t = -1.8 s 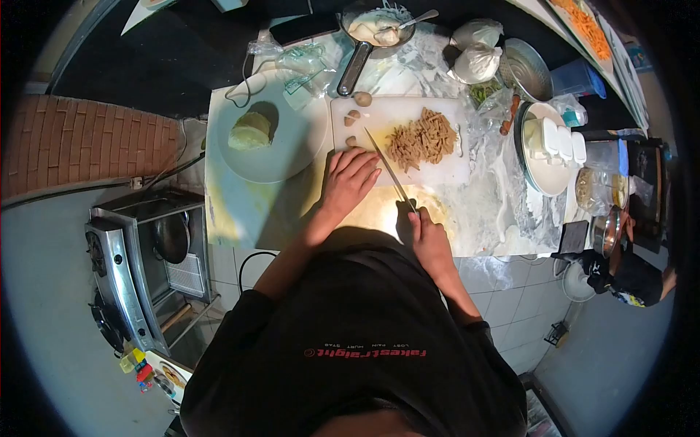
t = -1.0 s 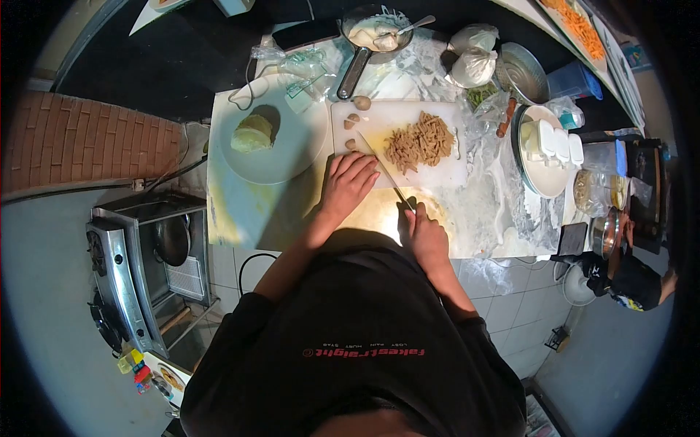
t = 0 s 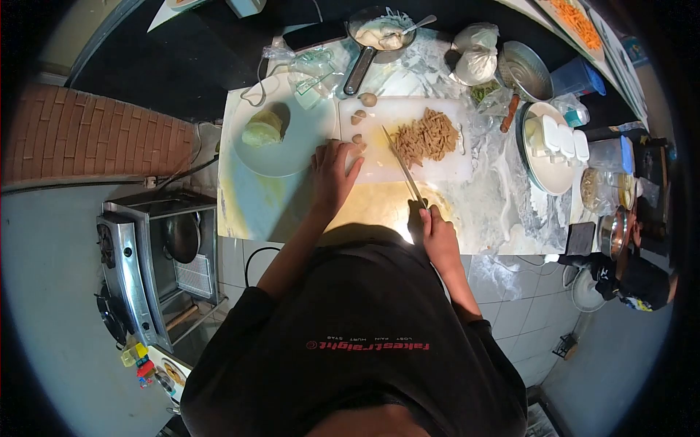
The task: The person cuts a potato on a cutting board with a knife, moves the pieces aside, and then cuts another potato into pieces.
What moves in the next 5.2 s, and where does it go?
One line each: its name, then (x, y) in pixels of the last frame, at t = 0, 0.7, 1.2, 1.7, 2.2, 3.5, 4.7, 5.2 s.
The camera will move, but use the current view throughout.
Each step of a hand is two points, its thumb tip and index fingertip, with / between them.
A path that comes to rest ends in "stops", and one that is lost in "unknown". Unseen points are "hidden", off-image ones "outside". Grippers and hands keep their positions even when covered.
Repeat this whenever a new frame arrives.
small brown potato piece: (362, 146) (372, 156) (377, 155) (381, 158) hidden hidden hidden hidden
left hand: (360, 162)/(353, 152) (370, 163)/(366, 157) (372, 161)/(376, 157) (378, 165)/(379, 155) stops

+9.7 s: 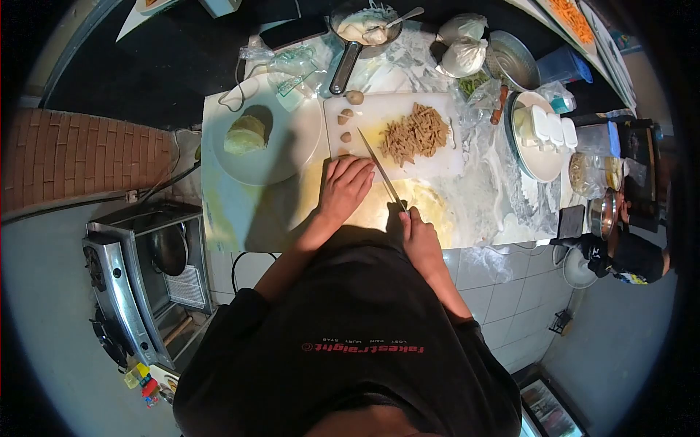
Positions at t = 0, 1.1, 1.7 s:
left hand: (371, 176)/(372, 166) (376, 161)/(376, 155) (343, 164)/(340, 154)

